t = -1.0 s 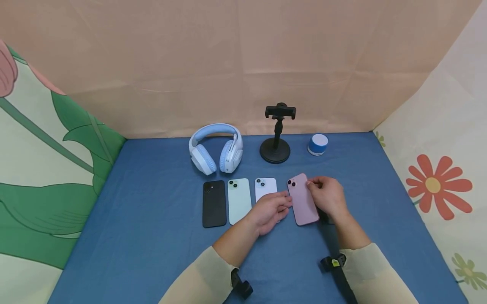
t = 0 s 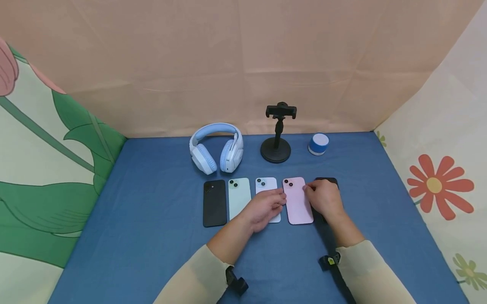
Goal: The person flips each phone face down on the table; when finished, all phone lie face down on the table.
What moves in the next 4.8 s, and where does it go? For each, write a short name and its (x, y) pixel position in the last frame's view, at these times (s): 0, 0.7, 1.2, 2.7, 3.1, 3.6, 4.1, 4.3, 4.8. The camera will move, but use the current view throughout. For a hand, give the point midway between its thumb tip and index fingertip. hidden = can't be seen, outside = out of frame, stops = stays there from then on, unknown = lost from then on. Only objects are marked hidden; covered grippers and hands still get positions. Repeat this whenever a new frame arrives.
left hand: (281, 195) (286, 195) (299, 195) (317, 192) (316, 192) (316, 190) (317, 185) (316, 183) (313, 182)
right hand: (303, 187) (305, 190) (315, 194) (337, 200) (337, 198) (335, 195) (330, 195) (326, 197) (317, 200)

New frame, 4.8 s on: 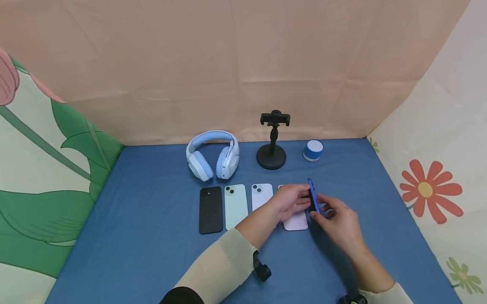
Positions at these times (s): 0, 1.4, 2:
right hand: (312, 205) (316, 215) (320, 216)

